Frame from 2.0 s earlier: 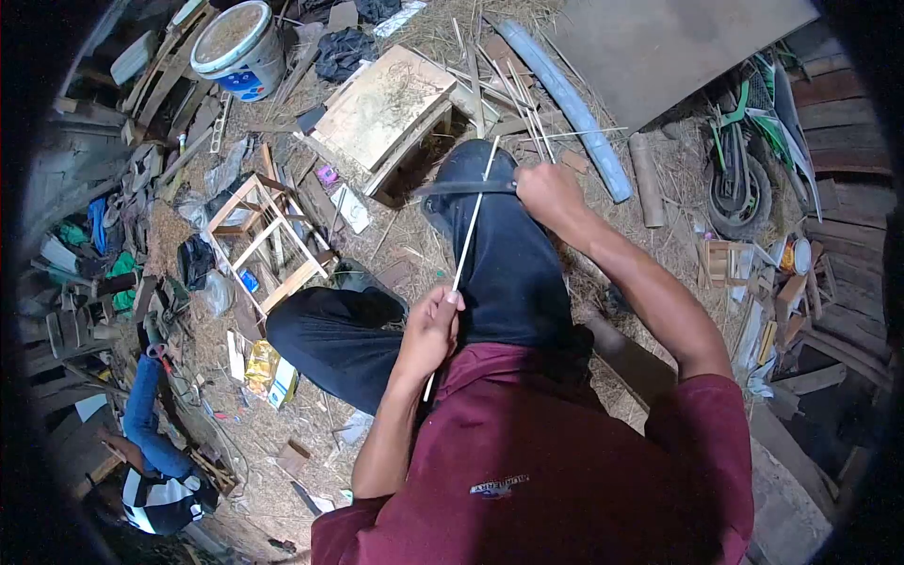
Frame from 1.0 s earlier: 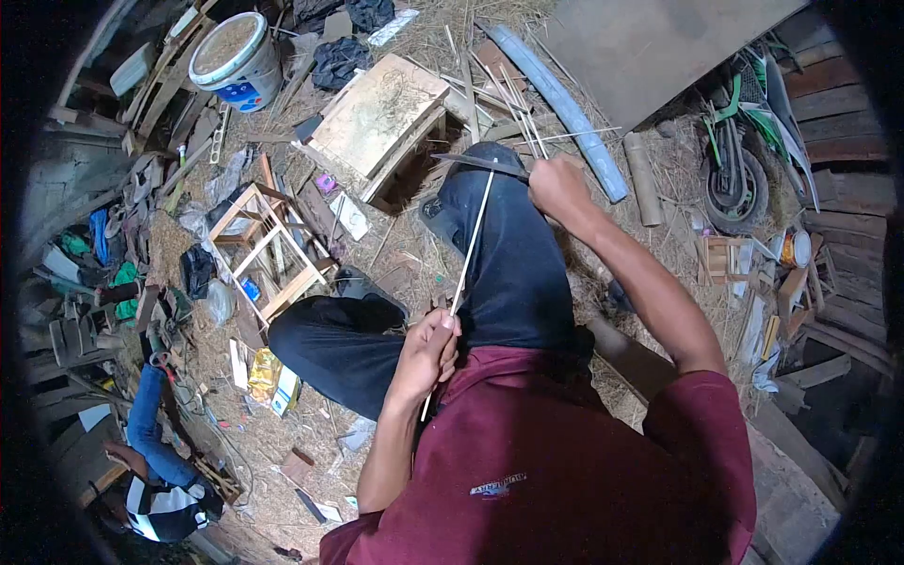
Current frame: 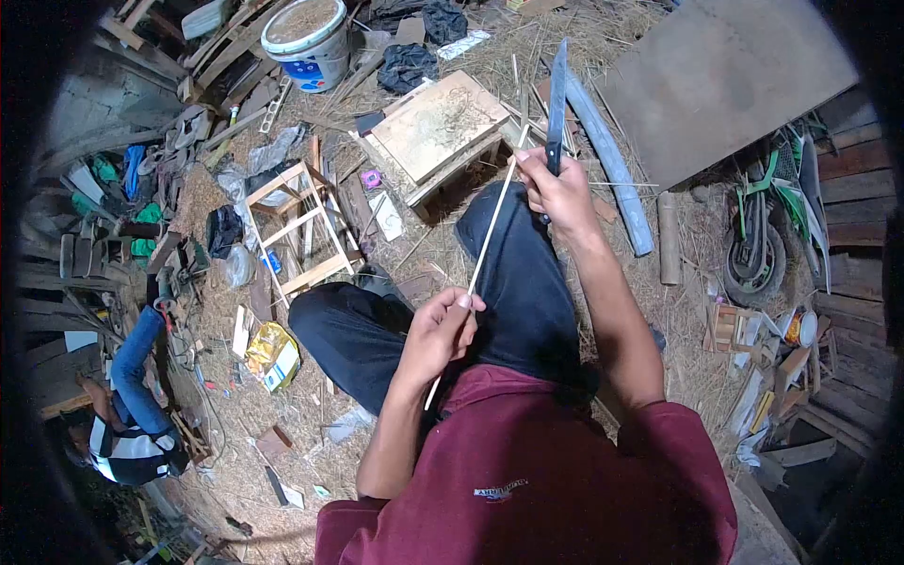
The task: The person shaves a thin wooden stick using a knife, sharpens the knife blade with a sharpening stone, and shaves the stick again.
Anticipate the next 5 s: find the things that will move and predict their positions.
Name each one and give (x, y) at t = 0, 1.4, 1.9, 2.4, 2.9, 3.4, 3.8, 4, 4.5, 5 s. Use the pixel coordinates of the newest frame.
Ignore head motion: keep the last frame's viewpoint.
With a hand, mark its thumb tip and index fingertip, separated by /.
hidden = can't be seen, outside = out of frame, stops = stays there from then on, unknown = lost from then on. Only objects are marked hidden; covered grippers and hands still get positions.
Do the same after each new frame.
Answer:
thin wooden stick: (477, 266) (487, 304) (457, 302) (498, 275) (498, 288) (419, 236) (387, 210) (390, 206) (388, 205) (384, 199)
black-handled knife: (555, 130) (554, 221) (599, 197) (531, 207) (547, 204) (586, 137) (449, 127) (412, 170) (437, 167) (423, 166)
left hand: (467, 294)/(480, 309) (478, 322)/(483, 334) (449, 314)/(460, 329) (497, 276)/(502, 295) (495, 289)/(497, 312) (417, 254)/(431, 264) (397, 199)/(401, 201) (396, 196)/(392, 191) (395, 196)/(396, 203) (388, 193)/(393, 199)
right hand: (521, 152)/(518, 168) (575, 238)/(581, 238) (592, 213)/(599, 212) (553, 233)/(560, 231) (560, 226)/(568, 225) (571, 145)/(577, 154) (453, 136)/(457, 125) (417, 177)/(418, 167) (449, 175)/(449, 169) (438, 172)/(439, 166)

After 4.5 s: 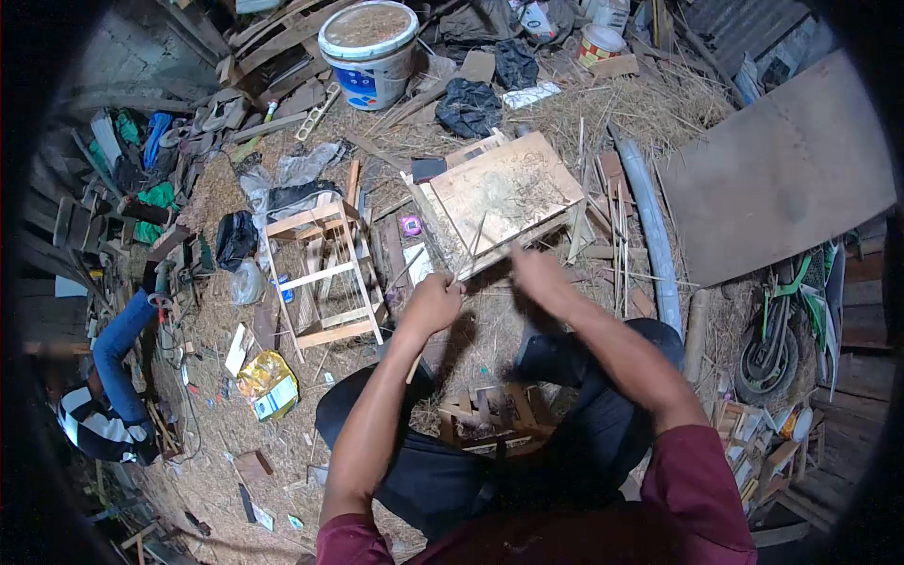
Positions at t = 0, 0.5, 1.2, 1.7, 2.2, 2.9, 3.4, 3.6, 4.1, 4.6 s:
thin wooden stick: (446, 290) (444, 282) (440, 273) (436, 271) (434, 277) (431, 275) (465, 282) (472, 285) (477, 267) (477, 275)
black-handled knife: (506, 250) (490, 246) (497, 237) (499, 238) (496, 232) (507, 226) (510, 230) (491, 254) stops
left hand: (458, 283)/(455, 287) (450, 277)/(452, 282) (447, 269)/(452, 279) (438, 265)/(451, 279) (438, 267)/(454, 276) (438, 262)/(454, 271) (465, 271)/(473, 278) (474, 269)/(483, 275) (477, 255)/(484, 265) (480, 260)/(483, 277)
right hand: (518, 264)/(518, 256) (506, 257)/(508, 250) (511, 249)/(512, 244) (508, 253)/(508, 245) (511, 253)/(507, 244) (523, 245)/(522, 237) (523, 227)/(529, 243) (506, 247)/(517, 259) (511, 241)/(523, 253) (510, 244)/(523, 253)

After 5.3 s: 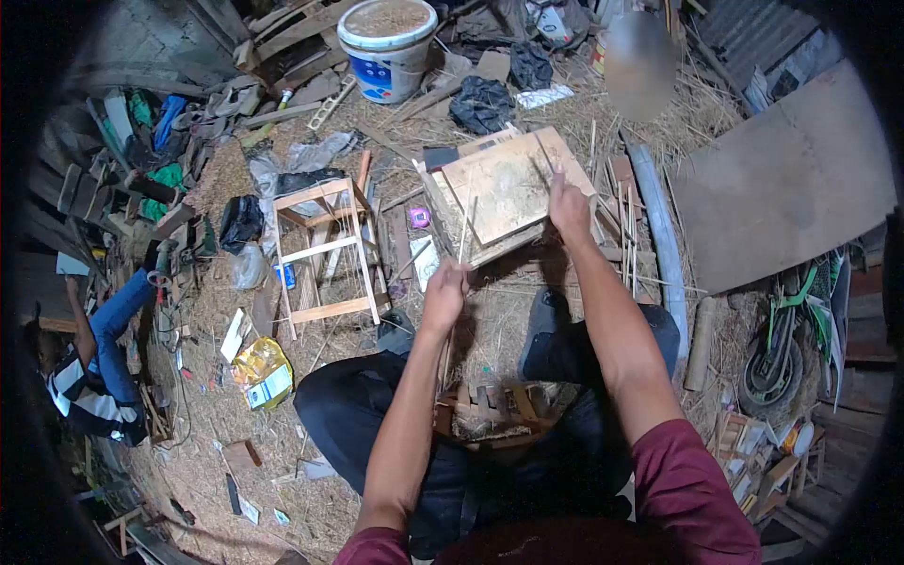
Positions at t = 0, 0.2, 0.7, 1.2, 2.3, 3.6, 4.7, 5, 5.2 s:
thin wooden stick: (458, 280) (434, 201) (385, 168) (462, 199) (612, 311) (591, 311) (543, 380) (596, 305) (597, 319)
black-handled knife: (554, 172) (519, 119) (450, 155) (589, 154) (610, 313) (636, 298) (628, 289) (608, 301) (625, 293)
left hand: (459, 262)/(468, 272) (433, 199)/(443, 200) (378, 166)/(388, 157) (259, 213)/(276, 203) (606, 328)/(608, 340) (591, 310)/(596, 330) (521, 417)/(511, 444) (589, 315)/(585, 347) (586, 335)/(577, 368)
right hand: (554, 174)/(559, 195) (497, 132)/(495, 161) (434, 181)/(441, 189) (564, 197)/(569, 206) (635, 310)/(635, 317) (647, 318)/(648, 317) (630, 303)/(638, 325) (619, 319)/(631, 334) (630, 309)/(639, 328)

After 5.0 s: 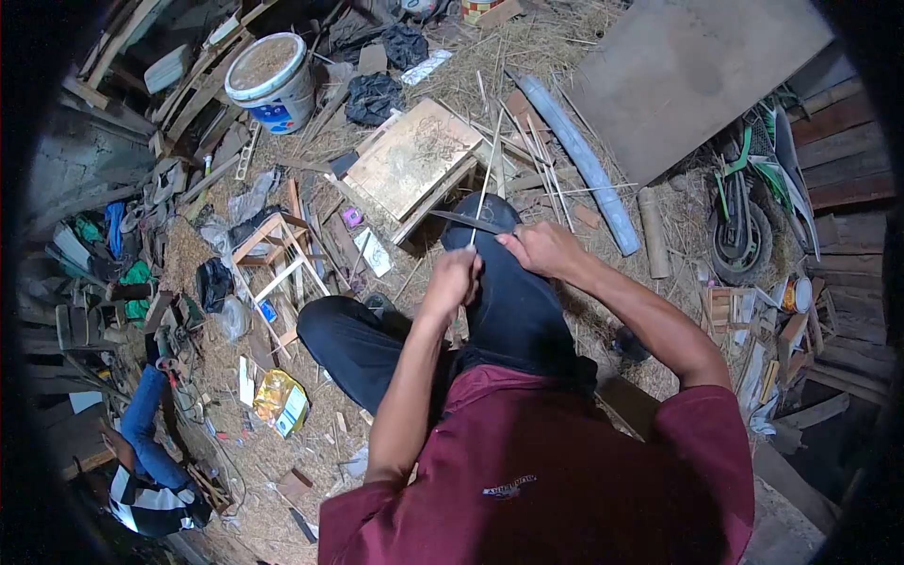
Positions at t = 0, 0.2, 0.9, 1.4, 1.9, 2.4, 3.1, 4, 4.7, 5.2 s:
thin wooden stick: (473, 234) (482, 245) (474, 226) (463, 249) (463, 273) (431, 329) (484, 263) (469, 274) (478, 238) (470, 275)
black-handled knife: (492, 227) (506, 216) (489, 226) (493, 223) (493, 224) (516, 207) (512, 207) (501, 215) (495, 224) (504, 208)
left hand: (471, 245)/(477, 270) (477, 261)/(480, 290) (471, 238)/(473, 262) (455, 278)/(454, 299) (450, 324)/(451, 347) (415, 384)/(418, 410) (473, 300)/(469, 320) (462, 287)/(465, 314) (478, 230)/(472, 238) (468, 287)/(464, 299)
right hand: (502, 238)/(528, 246) (511, 227)/(535, 239) (500, 235)/(526, 242) (501, 232)/(527, 242) (502, 232)/(526, 238) (521, 221)/(543, 234) (515, 219)/(538, 231) (505, 228)/(530, 235) (507, 233)/(530, 236) (508, 223)/(535, 235)

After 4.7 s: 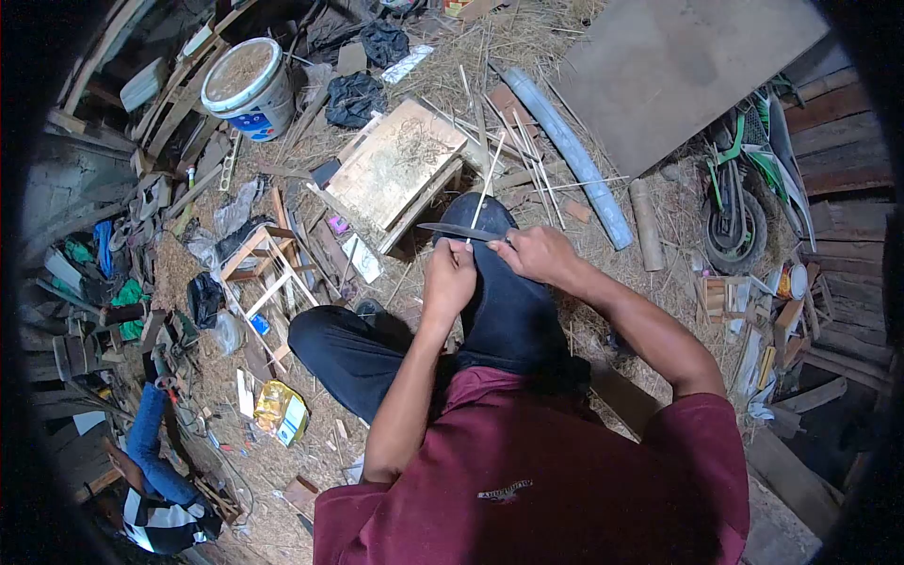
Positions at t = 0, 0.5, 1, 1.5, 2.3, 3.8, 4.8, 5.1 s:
thin wooden stick: (466, 251) (459, 292) (453, 311) (464, 272) (460, 324) (398, 291) (324, 222) (324, 235)
black-handled knife: (483, 236) (491, 218) (507, 216) (496, 232) (508, 216) (508, 179) (335, 140) (333, 153)
left hand: (465, 244)/(460, 251) (457, 304)/(454, 317) (448, 320)/(443, 331) (462, 278)/(472, 289) (458, 335)/(466, 345) (394, 331)/(405, 343) (325, 237)/(330, 243) (323, 243)/(331, 246)
right hand: (496, 245)/(520, 246) (496, 235)/(524, 244) (512, 229)/(534, 244) (506, 243)/(525, 251) (514, 228)/(535, 241) (494, 203)/(496, 224) (323, 175)/(325, 181) (322, 185)/(322, 191)

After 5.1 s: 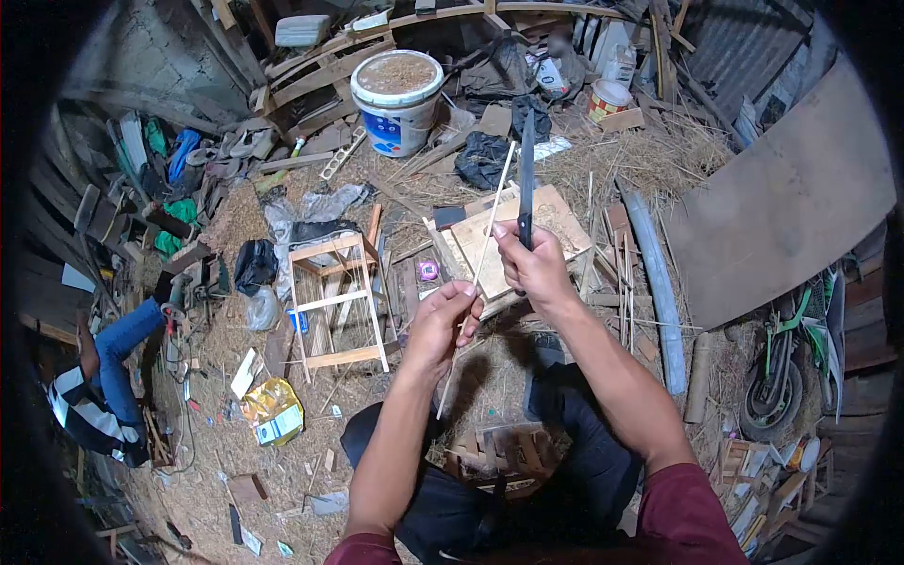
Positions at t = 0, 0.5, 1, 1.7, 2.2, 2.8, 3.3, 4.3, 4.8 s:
thin wooden stick: (476, 280) (466, 286) (447, 270) (389, 263) (372, 256) (362, 264) (361, 266) (362, 259) (373, 254)
black-handled knife: (525, 205) (546, 210) (532, 221) (487, 263) (499, 253) (492, 263) (494, 265) (491, 271) (510, 251)
left hand: (471, 287)/(477, 294) (461, 289)/(471, 290) (444, 279)/(449, 267) (386, 262)/(384, 254) (366, 255)/(367, 247) (355, 262)/(354, 256) (355, 263)/(351, 261) (360, 259)/(361, 253) (338, 253)/(341, 248)
right hand: (500, 229)/(494, 235) (517, 228)/(507, 226) (516, 237)/(508, 238) (479, 312)/(478, 294) (490, 293)/(488, 278) (486, 293)/(492, 305) (486, 296)/(494, 303) (491, 298)/(502, 312) (510, 281)/(516, 286)

